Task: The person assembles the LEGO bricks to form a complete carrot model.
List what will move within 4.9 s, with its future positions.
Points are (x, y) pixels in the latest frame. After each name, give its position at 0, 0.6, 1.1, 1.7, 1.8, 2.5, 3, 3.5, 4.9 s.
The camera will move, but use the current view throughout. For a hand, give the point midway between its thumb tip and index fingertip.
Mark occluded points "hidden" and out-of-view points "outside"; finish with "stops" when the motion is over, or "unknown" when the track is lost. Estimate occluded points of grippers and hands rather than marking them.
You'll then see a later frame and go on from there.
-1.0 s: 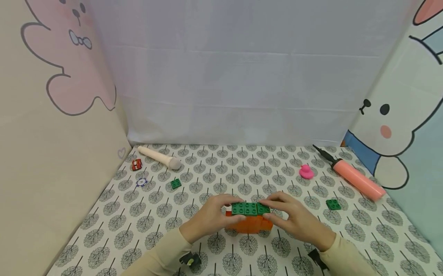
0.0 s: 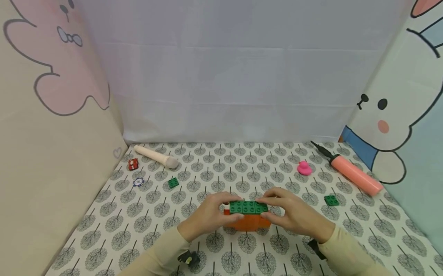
small green LEGO brick: (331, 200) (331, 200) (331, 200) (331, 201) (330, 199) (286, 196) (270, 206) stops
right hand: (258, 209) (306, 195) (328, 204) (328, 203) (326, 201) (285, 197) (268, 207) (265, 207) (263, 205)

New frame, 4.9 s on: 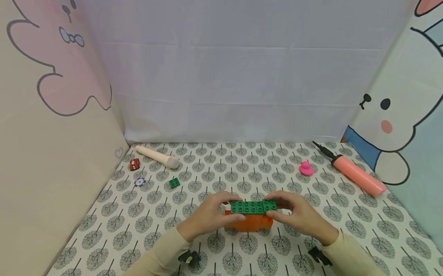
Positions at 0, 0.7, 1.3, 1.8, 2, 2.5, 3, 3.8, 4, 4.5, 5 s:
small green LEGO brick: (174, 182) (174, 182) (175, 184) (198, 184) (211, 189) (227, 202) (231, 206) stops
left hand: (242, 209) (177, 181) (175, 184) (198, 184) (211, 189) (229, 202) (234, 206) (236, 208) (236, 208) (236, 207) (231, 218)
right hand: (264, 206) (265, 207) (265, 206) (265, 206) (265, 206) (265, 205) (265, 206) (266, 206) (265, 206) (265, 206) (267, 219)

